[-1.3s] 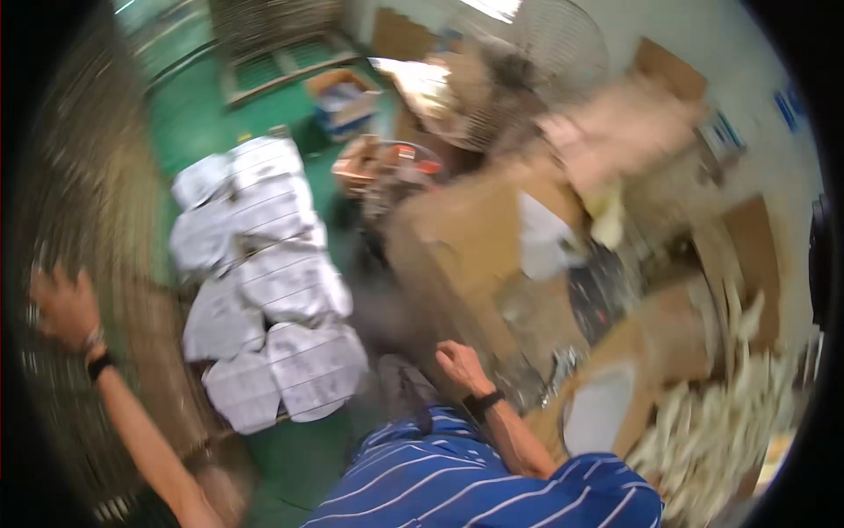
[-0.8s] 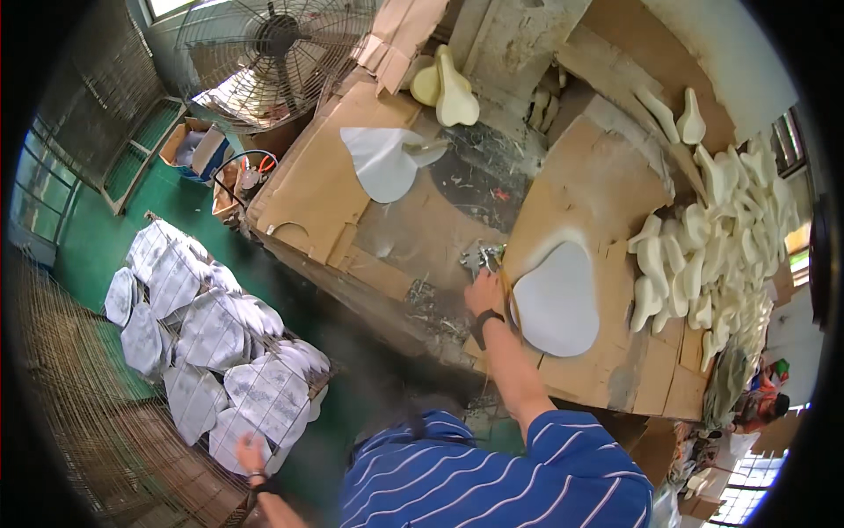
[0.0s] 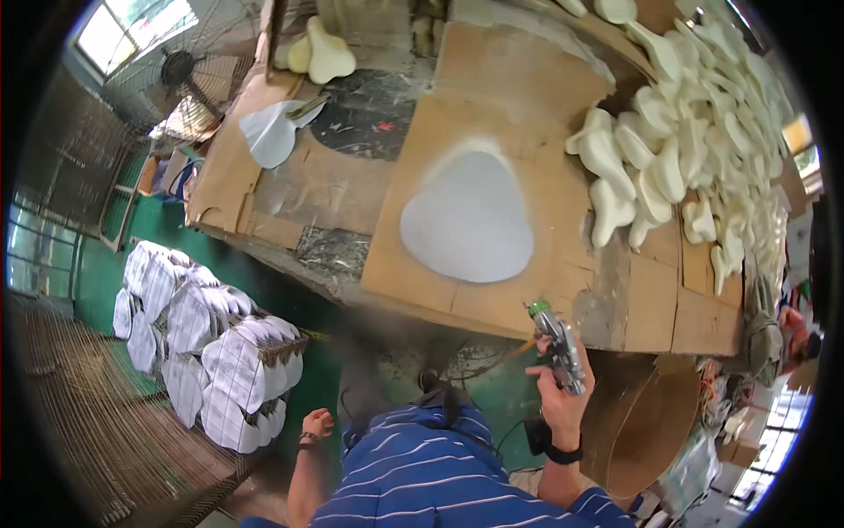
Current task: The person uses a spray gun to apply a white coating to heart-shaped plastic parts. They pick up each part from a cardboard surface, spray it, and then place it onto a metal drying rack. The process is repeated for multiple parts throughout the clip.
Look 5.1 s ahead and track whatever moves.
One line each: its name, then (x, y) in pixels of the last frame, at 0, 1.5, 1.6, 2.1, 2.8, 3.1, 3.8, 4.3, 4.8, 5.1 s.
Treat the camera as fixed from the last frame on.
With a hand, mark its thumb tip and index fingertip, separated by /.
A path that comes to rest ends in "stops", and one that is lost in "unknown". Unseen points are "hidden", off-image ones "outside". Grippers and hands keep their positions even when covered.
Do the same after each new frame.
metal spray gun with green nozzle: (559, 348) (573, 457) (583, 456) (623, 422) (604, 401) (614, 410) (609, 424) (616, 424) (597, 431) (595, 433)
left hand: (325, 412)/(327, 409) (342, 361)/(342, 357) (347, 353)/(349, 349) (336, 365)/(339, 361) (333, 379)/(336, 374) (338, 369)/(340, 364) (340, 367)/(343, 362) (340, 367)/(344, 364) (345, 363)/(348, 360) (374, 325)/(375, 322)
right hand: (544, 371)/(564, 327) (533, 458)/(556, 419) (541, 461)/(564, 426) (579, 430)/(601, 404) (560, 405)/(584, 372) (574, 411)/(598, 382) (567, 427)/(589, 394) (575, 435)/(599, 398) (560, 444)/(578, 407) (558, 443)/(578, 407)

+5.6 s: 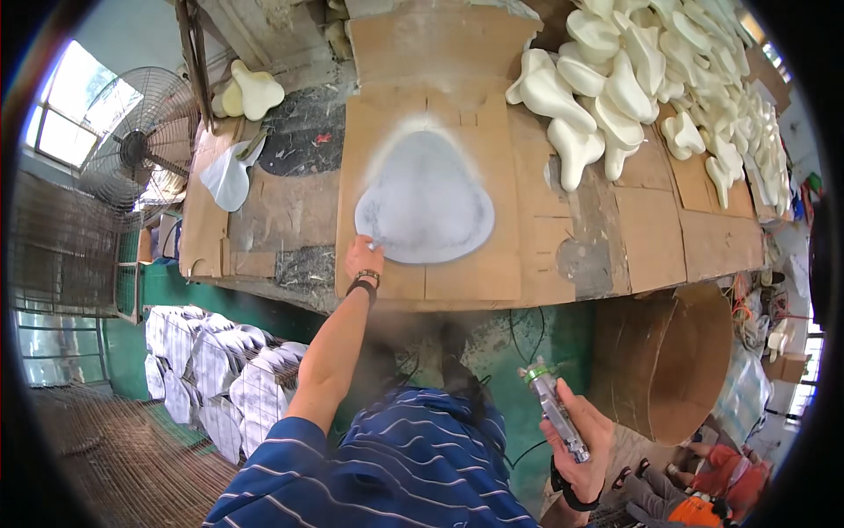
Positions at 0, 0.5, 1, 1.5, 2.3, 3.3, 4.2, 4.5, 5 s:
metal spray gun with green nozzle: (557, 409) (571, 372) (591, 366) (582, 367) (364, 358) (222, 375) (444, 399) (554, 393) (572, 360)
white heart-shaped sheet: (425, 201) (423, 201) (425, 201) (428, 194) (227, 388) (219, 427) stops
left hand: (379, 251)/(370, 243) (377, 252)/(367, 244) (371, 242)/(371, 241) (393, 222)/(392, 223) (229, 406)/(220, 383) (243, 407)/(248, 409) (312, 392)/(310, 402) (336, 394)/(339, 402) (356, 370)/(354, 365)
right hand: (544, 426)/(563, 383) (558, 389)/(575, 342) (579, 384)/(596, 337) (568, 379)/(581, 340) (376, 378)/(377, 354) (222, 383)/(229, 370) (436, 410)/(442, 374) (539, 405)/(555, 369) (558, 376)/(571, 330)

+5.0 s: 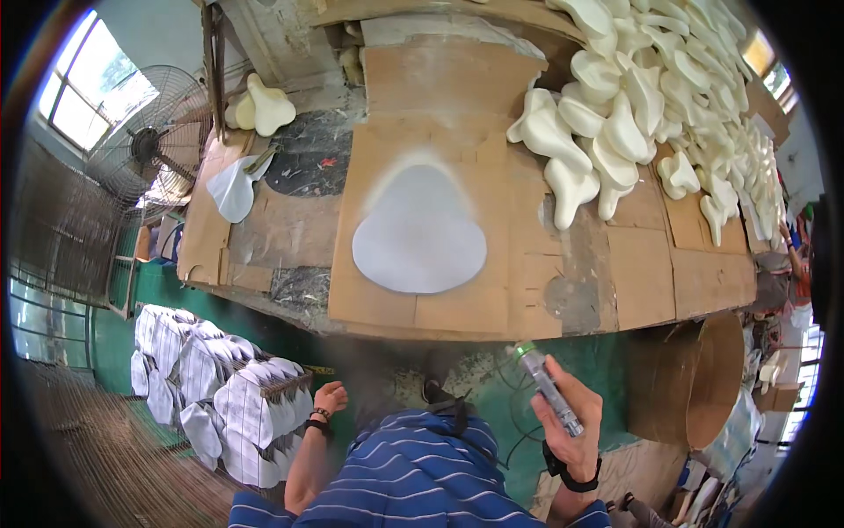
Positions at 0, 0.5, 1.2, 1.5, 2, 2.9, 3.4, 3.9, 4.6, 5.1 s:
metal spray gun with green nozzle: (550, 389) (531, 416) (567, 371) (542, 365) (569, 371) (557, 397) (554, 407) (580, 392) (563, 419) (542, 416)
left hand: (342, 390)/(340, 385) (346, 415)/(350, 412) (350, 389)/(350, 383) (345, 409)/(347, 404) (351, 402)/(351, 398) (353, 399)/(353, 393) (354, 392)/(356, 388) (355, 388)/(356, 384) (379, 280)/(372, 274) (377, 278)/(371, 272)
right hand: (536, 404)/(550, 361) (524, 430)/(525, 387) (551, 383)/(568, 347) (529, 380)/(539, 340) (550, 392)/(564, 348) (547, 415)/(556, 370) (554, 423)/(556, 376) (572, 406)/(583, 367) (551, 433)/(565, 394) (535, 433)/(543, 387)

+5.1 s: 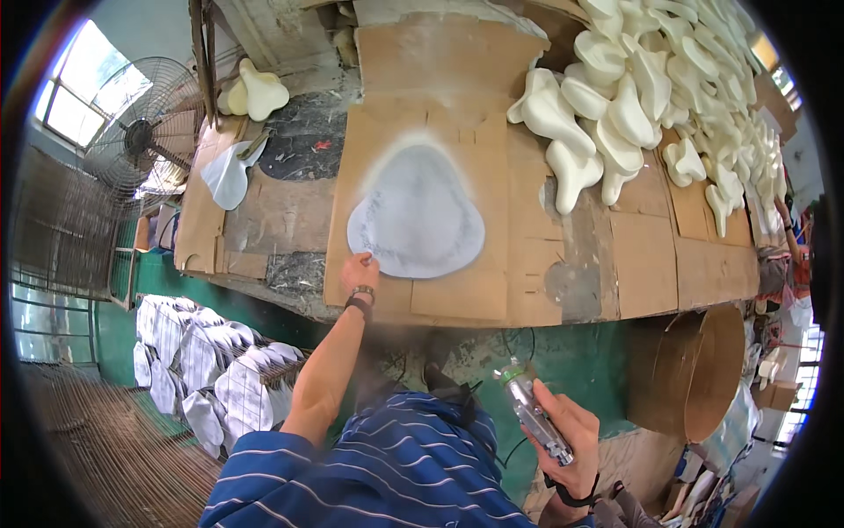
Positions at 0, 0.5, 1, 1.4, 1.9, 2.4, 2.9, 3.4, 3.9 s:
metal spray gun with green nozzle: (537, 414) (544, 392) (541, 396) (527, 392) (424, 341) (250, 379) (214, 369) (224, 363) (224, 377)
white heart-shaped sheet: (417, 215) (415, 215) (426, 178) (293, 84) (216, 401) (211, 460) (243, 455) (256, 447) (246, 450)
left hand: (373, 263)/(368, 256) (383, 259)/(379, 260) (387, 170)/(393, 158) (246, 142)/(251, 92) (232, 404)/(220, 387) (225, 467)/(222, 466) (261, 453)/(262, 452) (274, 439)/(284, 451) (233, 427)/(232, 428)
right hand: (530, 431)/(539, 385) (533, 403)/(550, 362) (530, 407)/(547, 370) (515, 397)/(522, 361) (430, 363)/(435, 349) (250, 393)/(256, 375) (217, 383)/(223, 371) (225, 379)/(235, 366) (224, 389)/(228, 372)

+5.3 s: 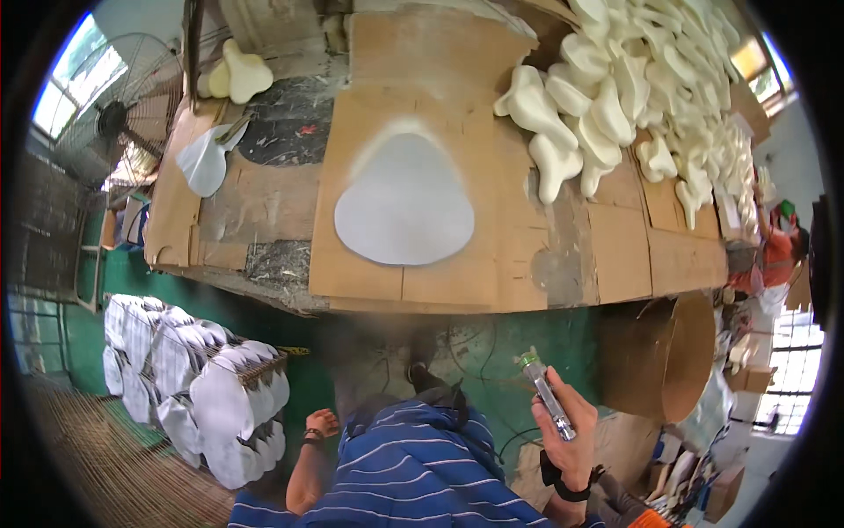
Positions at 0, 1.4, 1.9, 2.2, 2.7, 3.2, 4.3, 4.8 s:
metal spray gun with green nozzle: (549, 396) (592, 373) (568, 346) (551, 368) (544, 405) (516, 409) (527, 379) (524, 405)
left hand: (323, 412)/(327, 408) (333, 375)/(334, 368) (332, 396)/(333, 389) (333, 394)/(337, 385) (326, 370)/(327, 362) (319, 386)/(324, 380) (336, 378)/(337, 372) (336, 355)/(334, 347)
right hand: (537, 409)/(551, 371) (580, 387)/(591, 352) (556, 359)/(569, 318) (546, 385)/(544, 341) (531, 419)/(548, 380) (509, 417)/(518, 374) (517, 391)/(526, 347) (512, 414)/(520, 380)

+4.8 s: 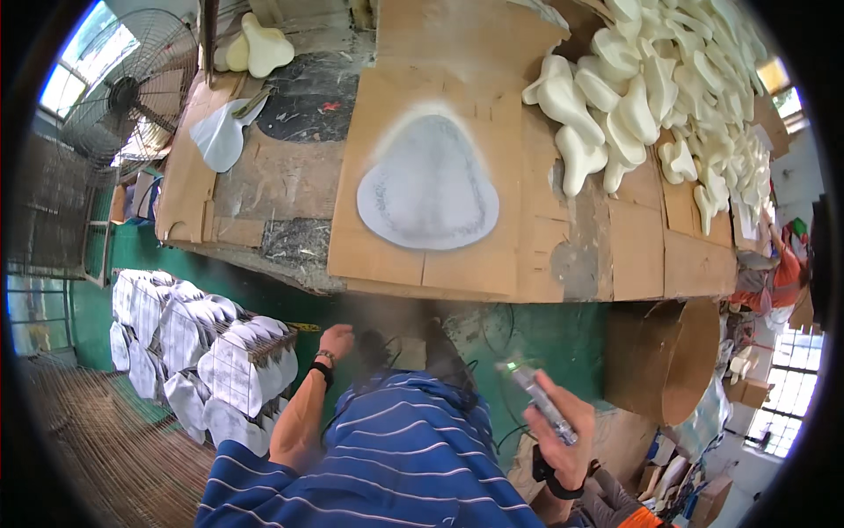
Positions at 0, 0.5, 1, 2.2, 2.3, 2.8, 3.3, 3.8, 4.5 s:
metal spray gun with green nozzle: (543, 404) (572, 392) (615, 345) (459, 277) (414, 277) (262, 305) (236, 318) (310, 310) (588, 343)
white heart-shaped sheet: (429, 186) (429, 186) (432, 185) (228, 245) (220, 294) (189, 375) (235, 369) stops
left hand: (349, 336)/(348, 328) (377, 226)/(367, 220) (375, 229)/(367, 221) (208, 295)/(203, 263) (205, 339)/(194, 311) (180, 395)/(176, 389) (257, 394)/(266, 388) (315, 339)/(319, 339) (332, 344)/(330, 340)
right hand: (531, 412)/(542, 379) (558, 400)/(577, 358) (600, 358)/(615, 318) (465, 305)/(458, 287) (421, 298)/(415, 282) (260, 318)/(269, 303) (235, 330)/(242, 318) (309, 330)/(310, 305) (575, 357)/(592, 313)

